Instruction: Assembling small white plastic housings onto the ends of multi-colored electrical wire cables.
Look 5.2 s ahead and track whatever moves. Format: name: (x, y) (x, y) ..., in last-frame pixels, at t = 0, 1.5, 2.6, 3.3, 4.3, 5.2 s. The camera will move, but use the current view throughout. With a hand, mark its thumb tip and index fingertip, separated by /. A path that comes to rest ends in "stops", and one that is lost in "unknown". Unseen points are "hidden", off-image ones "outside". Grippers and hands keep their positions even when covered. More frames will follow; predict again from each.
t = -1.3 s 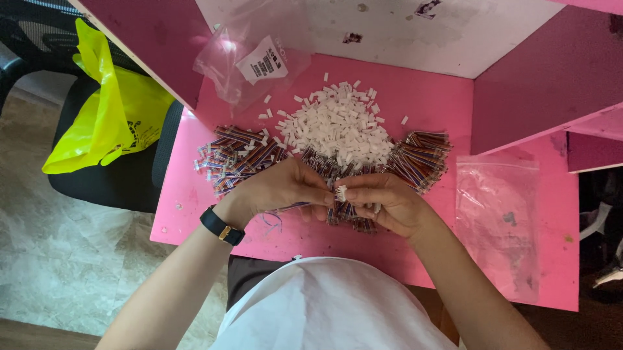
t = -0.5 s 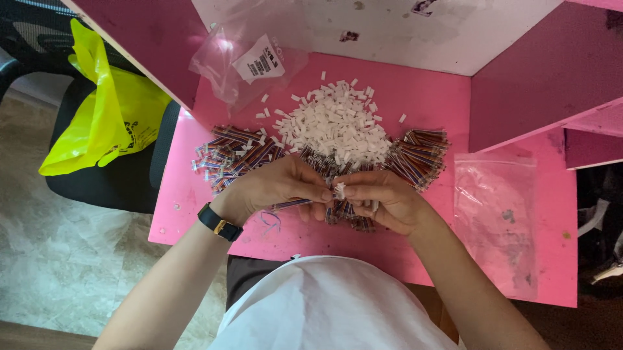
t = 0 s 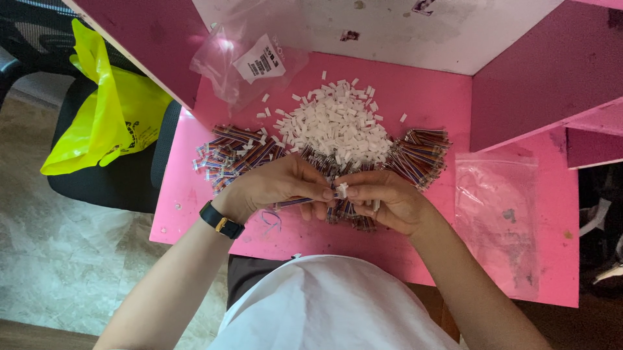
multi-colored wire cable: (297, 201) (306, 199) (295, 181) hidden hidden hidden
white plastic housing: (342, 191) (341, 193) (316, 172) hidden hidden hidden
multi-colored wire cable: hidden hidden hidden (337, 204) (330, 191) (323, 221)
left hand: (330, 198)/(331, 204) (333, 202)/(330, 206) (307, 181)/(314, 183) (336, 213)/(332, 214) (325, 162)/(339, 163) (348, 198)/(339, 225)
right hand: (353, 195)/(341, 184) (353, 196)/(343, 182) (344, 177)/(343, 174) (346, 215)/(347, 229) (338, 213)/(336, 221) (344, 181)/(338, 182)

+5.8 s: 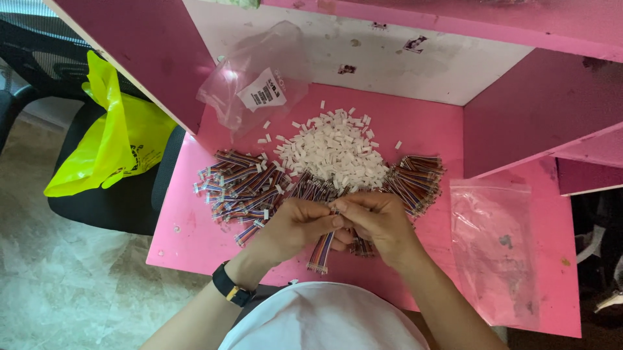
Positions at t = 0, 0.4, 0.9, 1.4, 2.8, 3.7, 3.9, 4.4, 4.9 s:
multi-colored wire cable: (322, 245) (326, 244) (324, 244) (312, 229) (306, 236) (312, 230) (313, 230) (319, 222) (321, 211)
white plastic housing: (333, 206) (338, 204) (336, 203) (333, 203) (341, 226) (341, 223) (339, 225) (335, 219) (336, 209)
left hand: (346, 220)/(335, 244) (346, 219)/(341, 244) (341, 220)/(344, 238) (329, 209)/(333, 209) (330, 230)/(334, 234) (333, 231)/(331, 234) (330, 233)/(328, 236) (327, 229)/(326, 237) (325, 221)/(324, 227)
right hand: (341, 206)/(333, 205) (340, 203)/(334, 201) (341, 204)/(339, 202) (355, 205)/(346, 189) (351, 226)/(339, 219) (351, 225)/(342, 214) (347, 227)/(339, 217) (338, 228)/(336, 218) (336, 218)/(335, 209)

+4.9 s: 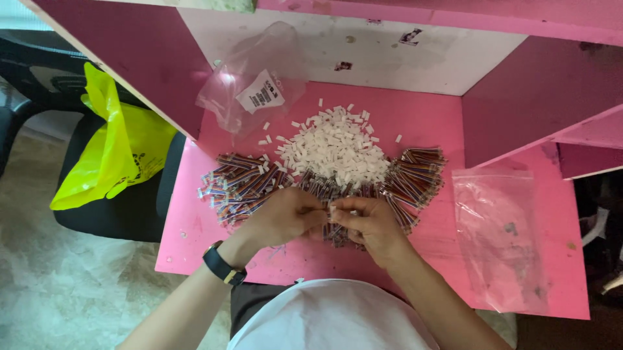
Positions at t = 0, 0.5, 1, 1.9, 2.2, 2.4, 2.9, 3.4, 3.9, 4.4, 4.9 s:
multi-colored wire cable: (313, 211) (313, 216) (248, 172) (242, 158) stops
white plastic housing: (332, 207) (327, 216) (299, 191) (247, 143) stops
multi-colored wire cable: hidden hidden hidden (342, 203) (338, 211) (337, 219) (343, 234) (339, 243) (333, 232) (317, 228) (314, 232)
white plastic housing: hidden hidden hidden hidden hidden hidden (350, 202) (346, 203) (341, 204) (337, 205) (336, 208)
left hand: (322, 220)/(322, 226) (321, 223)/(319, 232) (272, 177)/(269, 178) (353, 214)/(344, 227) (338, 198)/(349, 204) (338, 198)/(345, 202) (359, 215)/(353, 235) (358, 220)/(353, 235) (345, 211)/(351, 218) (330, 213)/(337, 214) (328, 217)/(335, 220)
right hand: (334, 216)/(333, 207) (329, 223)/(327, 214) (389, 182)/(384, 179) (351, 227)/(344, 229) (344, 234)/(340, 238) (346, 242)/(342, 245) (355, 199)/(352, 204) (352, 197)/(345, 210) (352, 197)/(349, 201) (356, 209)/(346, 195) (352, 211)/(344, 207)

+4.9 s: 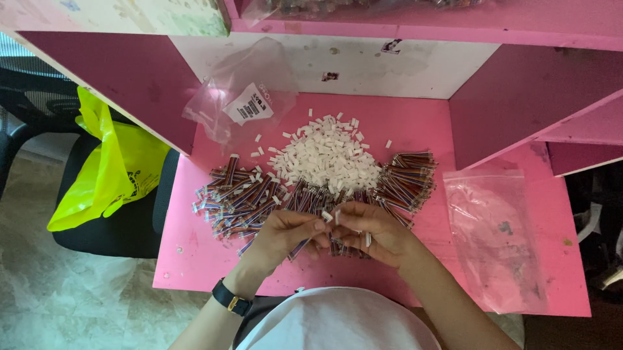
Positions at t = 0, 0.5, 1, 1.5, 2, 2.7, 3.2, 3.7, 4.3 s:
multi-colored wire cable: (306, 240) (302, 244) (297, 247) (301, 242) (303, 234) (307, 225) (308, 225) (306, 223) hidden
white plastic housing: (326, 216) (333, 222) (334, 230) (334, 228) (333, 226) (331, 218) (326, 225) (325, 217) hidden
left hand: (318, 225)/(326, 227) (323, 230)/(330, 229) (321, 237)/(328, 242) (323, 237)/(325, 243) (324, 231)/(323, 236) (321, 229)/(325, 237) (315, 228)/(316, 239) (314, 222)/(318, 240) (330, 236)/(325, 233)
right hand: (343, 218)/(335, 214) (343, 226)/(335, 216) (343, 228)/(332, 219) (342, 226)/(332, 218) (341, 227)/(333, 217) (333, 227)/(331, 215) (329, 231)/(325, 220) (332, 218)/(327, 212) (352, 244)/(364, 244)

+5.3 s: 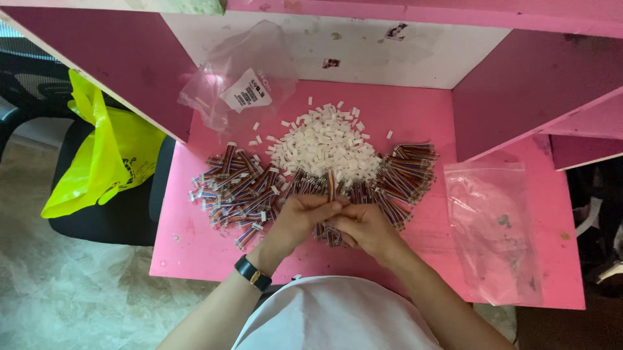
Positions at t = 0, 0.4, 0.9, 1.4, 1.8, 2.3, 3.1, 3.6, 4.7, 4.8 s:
multi-colored wire cable: (332, 192) (332, 218) (325, 227) (309, 225) (309, 234) (309, 239) (301, 235) (302, 233) (312, 218) (314, 218)
white plastic housing: hidden hidden (333, 194) (327, 199) (335, 212) (340, 221) (341, 217) (339, 219) (334, 213) (336, 209)
left hand: (335, 203)/(340, 209) (336, 201)/(342, 209) (334, 203)/(340, 209) (320, 207)/(329, 212) (326, 217)/(333, 221) (335, 229)/(339, 236) (330, 224)/(333, 231) (331, 227)/(332, 231) (323, 220)/(327, 231) (326, 221)/(332, 230)
right hand: (333, 223)/(329, 226) (358, 192)/(347, 199) (339, 189)/(336, 196) (348, 198)/(336, 192) (346, 212)/(333, 207) (344, 222)/(333, 206) (350, 220)/(339, 209) (350, 220)/(341, 208) (338, 222)/(334, 213) (340, 219)/(338, 210)

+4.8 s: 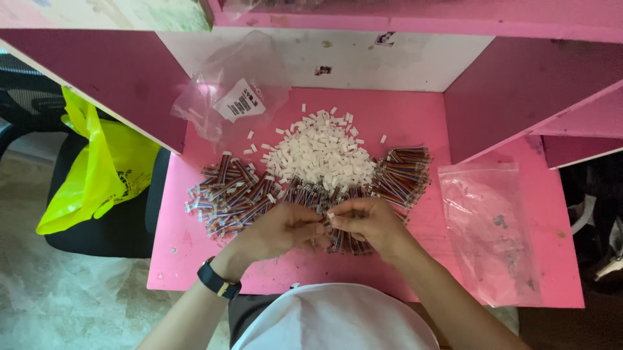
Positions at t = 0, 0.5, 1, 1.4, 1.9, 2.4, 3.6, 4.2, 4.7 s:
left hand: (320, 228)/(327, 237) (322, 226)/(330, 233) (319, 219)/(326, 221) (309, 215)/(317, 217) (310, 211)/(307, 220) (316, 210)/(312, 228) (315, 212)/(316, 220) (315, 216)/(316, 227) (318, 215)/(312, 216)
right hand: (335, 225)/(333, 216) (333, 220)/(331, 211) (333, 216)/(329, 209) (332, 220)/(329, 214) (328, 221)/(324, 212) (329, 223)/(325, 216) (328, 220)/(325, 212) (328, 216)/(324, 209) (321, 216)/(320, 208)

